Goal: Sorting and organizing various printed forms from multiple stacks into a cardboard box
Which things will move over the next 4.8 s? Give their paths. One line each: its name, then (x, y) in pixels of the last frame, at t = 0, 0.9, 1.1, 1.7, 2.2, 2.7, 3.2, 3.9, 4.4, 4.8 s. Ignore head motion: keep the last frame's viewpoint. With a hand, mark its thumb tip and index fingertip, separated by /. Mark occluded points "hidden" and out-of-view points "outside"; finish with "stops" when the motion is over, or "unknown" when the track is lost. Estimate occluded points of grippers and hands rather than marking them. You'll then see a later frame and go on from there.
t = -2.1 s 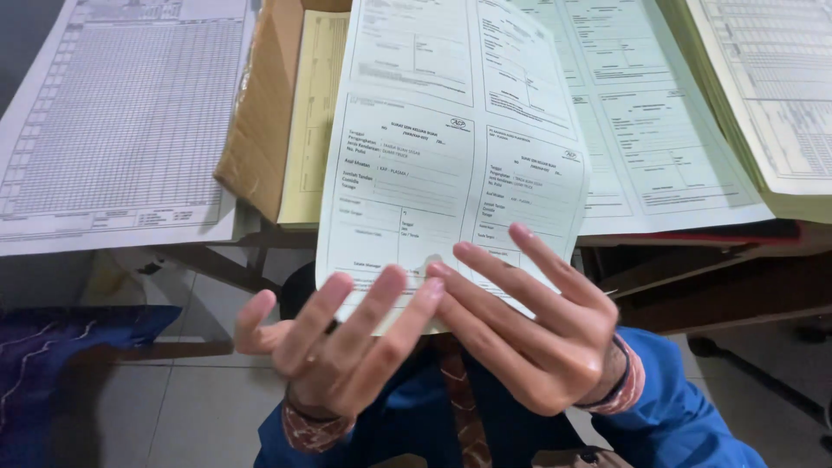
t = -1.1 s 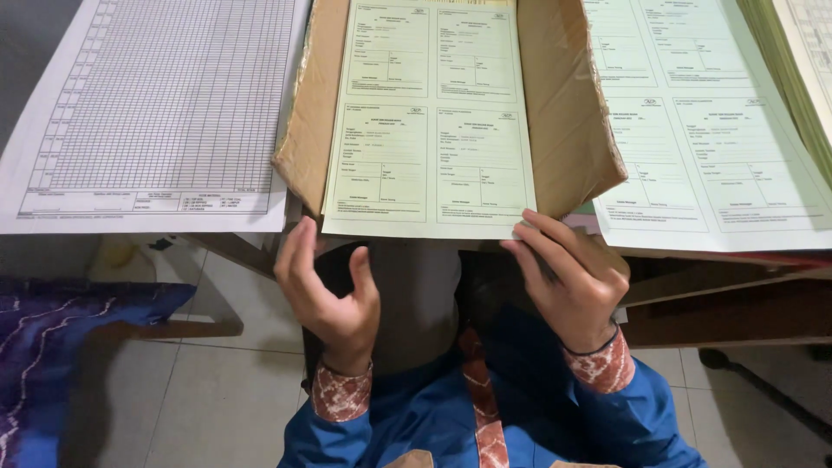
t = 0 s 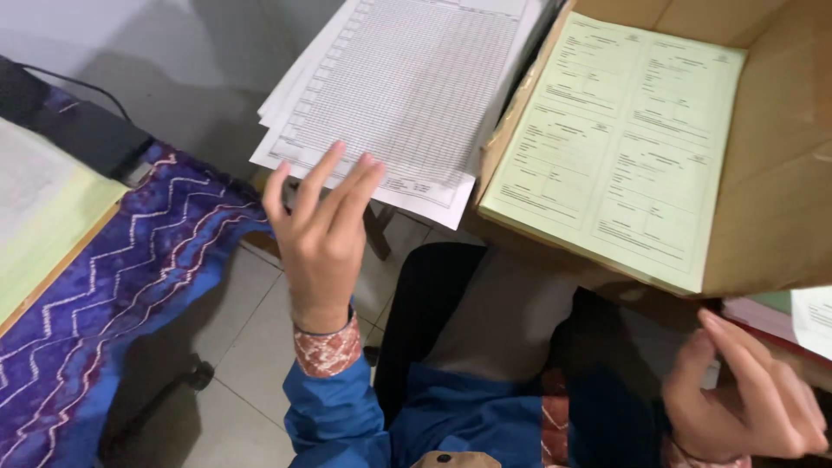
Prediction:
white grid form: (403, 85) (588, 141) (636, 153) (630, 161) (624, 134) (627, 147) stops
left hand: (364, 174)/(381, 166) (605, 298)/(603, 305) (629, 310)/(629, 312) (616, 278)/(635, 276) (513, 223)/(463, 190) (512, 223)/(474, 195) (629, 326)/(641, 300) (756, 389)/(787, 381) (720, 388)/(760, 369) (737, 374)/(767, 352)
right hand: (727, 321)/(707, 315) (794, 364)/(783, 364) (750, 368)/(784, 361) (689, 318)/(702, 319) (687, 279)/(692, 282) outside outside outside outside outside

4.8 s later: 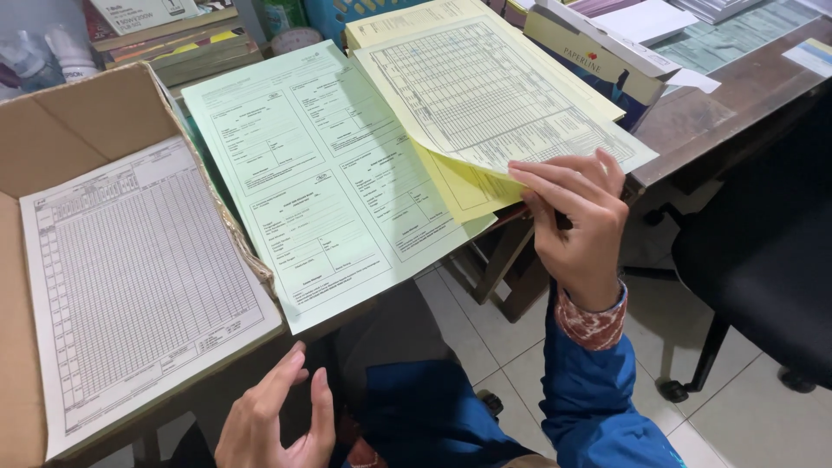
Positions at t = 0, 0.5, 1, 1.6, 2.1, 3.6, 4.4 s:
yellow grid form: (491, 94) (269, 215) outside outside outside outside outside
green four-panel form: (325, 166) (325, 166) (325, 166) (325, 166) (325, 166) (325, 166) (281, 260)
left hand: (318, 368)/(293, 355) (299, 367)/(229, 382) outside outside outside/(80, 442) (305, 342)/(318, 322) (251, 363)/(243, 368)
right hand: (524, 187)/(512, 177) (334, 306)/(313, 299) (230, 458)/(200, 448) outside/(203, 438) (222, 408)/(203, 407) (398, 254)/(396, 235) (342, 414)/(349, 320)

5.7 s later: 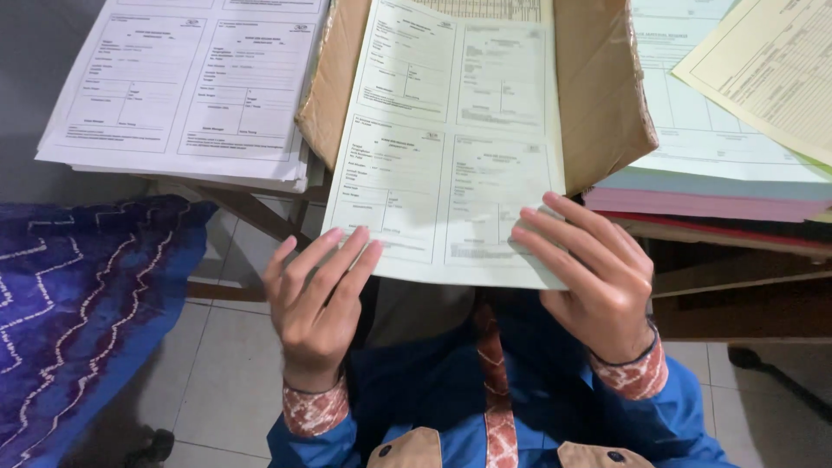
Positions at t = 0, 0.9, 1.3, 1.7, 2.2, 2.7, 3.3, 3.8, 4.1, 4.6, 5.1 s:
green four-panel form: (450, 134) (438, 65) (416, 80) (458, 82) (458, 82) (458, 82) hidden hidden hidden hidden hidden
white four-panel form: (202, 45) (202, 45) (185, 79) (293, 122) (413, 114) (460, 122) (460, 63) (468, 53) (451, 26) stops
yellow form with emblem: (774, 65) (774, 65) (774, 65) (774, 65) (774, 65) (774, 65) (774, 65) (774, 65) (774, 65) outside (706, 187)
left hand: (358, 250)/(380, 246) (212, 210)/(208, 164) (146, 213)/(163, 209) (323, 250)/(293, 270) (509, 284)/(508, 284) (463, 228)/(476, 220) (435, 223)/(413, 179) (448, 220)/(426, 180) (474, 229)/(452, 193) (651, 204)/(682, 198) (658, 152)/(671, 164)
right hand: (564, 244)/(515, 233) (504, 199)/(503, 184) (511, 200)/(509, 186) (517, 205)/(519, 196) (555, 274)/(568, 279) (566, 245)/(558, 254) (530, 213)/(524, 206) (683, 225)/(674, 219) outside outside outside

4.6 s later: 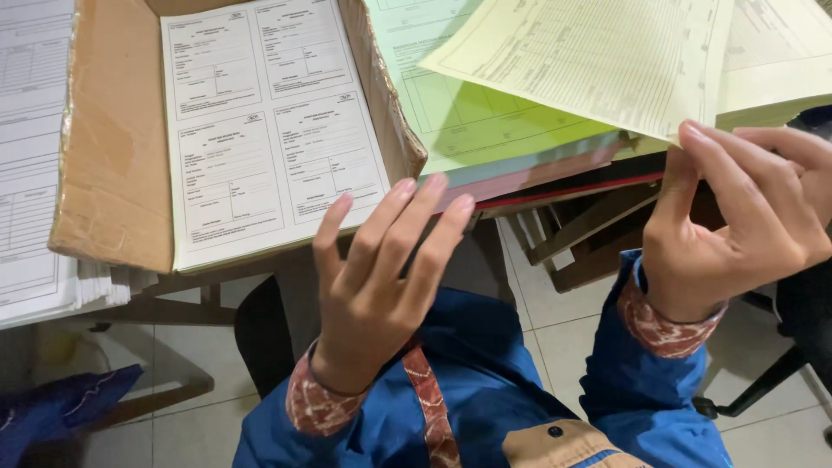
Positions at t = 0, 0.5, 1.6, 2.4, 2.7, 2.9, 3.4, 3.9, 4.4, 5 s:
yellow form with emblem: (598, 45) (511, 174) (367, 175) (250, 258) (215, 215) (226, 210) (246, 193) (238, 159) (233, 128) (238, 118)
left hand: (456, 209)/(464, 203) (426, 169)/(429, 183) (179, 220)/(183, 232) (183, 363)/(153, 310) (119, 318)/(81, 279) (179, 352)/(117, 343) (197, 334)/(126, 331) (182, 311)/(154, 303) (198, 276)/(138, 283) (182, 265)/(146, 270)
right hand: (688, 121)/(685, 121) (615, 173)/(663, 139) (503, 183)/(510, 192) (250, 401)/(262, 413) (251, 347)/(236, 343) (279, 354)/(263, 300) (311, 341)/(266, 299) (326, 274)/(306, 266) (322, 242)/(307, 232) (323, 241)/(294, 244)

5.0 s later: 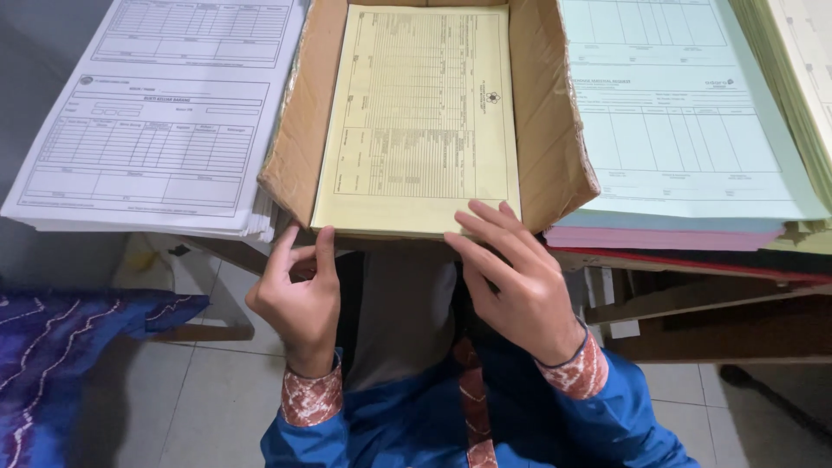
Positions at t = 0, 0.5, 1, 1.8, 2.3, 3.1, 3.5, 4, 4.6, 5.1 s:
green two-table form: (663, 85) (663, 85) (669, 102) (582, 131) (444, 173) (408, 129) (402, 125) (457, 123) (439, 23) (439, 23)
white two-table form: (166, 85) (166, 85) (166, 85) (166, 85) (166, 85) (166, 85) (166, 85) (254, 90) (345, 157) (425, 174)
left hand: (325, 227)/(297, 223) (577, 291)/(583, 266) (631, 228)/(658, 207) (586, 279)/(588, 282) (344, 291)/(361, 289) (311, 252)/(281, 249) (278, 298)/(266, 304) (167, 290)/(192, 279) (421, 365)/(412, 384) (452, 314)/(472, 305)
right hand: (465, 244)/(445, 240) (685, 239)/(690, 209) (745, 244)/(746, 239) (751, 280)/(704, 276) (531, 289)/(514, 290) (473, 265)/(465, 261) (486, 263)/(467, 257) (578, 254)/(564, 258) (527, 315)/(609, 320) (557, 299)/(532, 294)

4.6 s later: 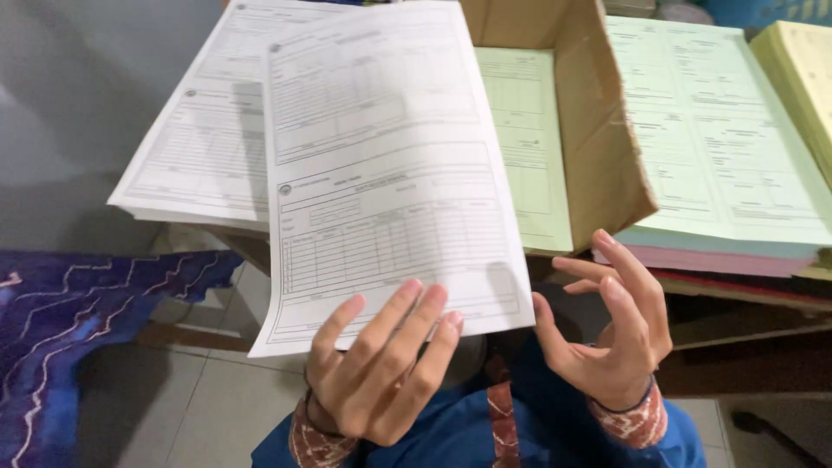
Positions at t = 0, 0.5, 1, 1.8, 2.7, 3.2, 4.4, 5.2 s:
white two-table form: (383, 169) (452, 189) (459, 162) (473, 136) (579, 132) (579, 132) (579, 132) hidden
yellow form with emblem: (809, 78) (809, 78) (809, 78) (809, 78) outside outside (449, 148) (454, 109)
left hand: (460, 312)/(453, 324) (478, 294)/(497, 281) (453, 244)/(470, 233) (480, 235)/(488, 203) (648, 289)/(658, 267) (780, 267)/(827, 258) (413, 270)/(419, 262) (454, 242)/(442, 208)
right hand: (542, 293)/(610, 279) (567, 289)/(546, 281) (531, 279)/(533, 272) (716, 273)/(703, 265) outside (822, 314)/(789, 297) (544, 247)/(509, 241) (615, 222)/(607, 212)

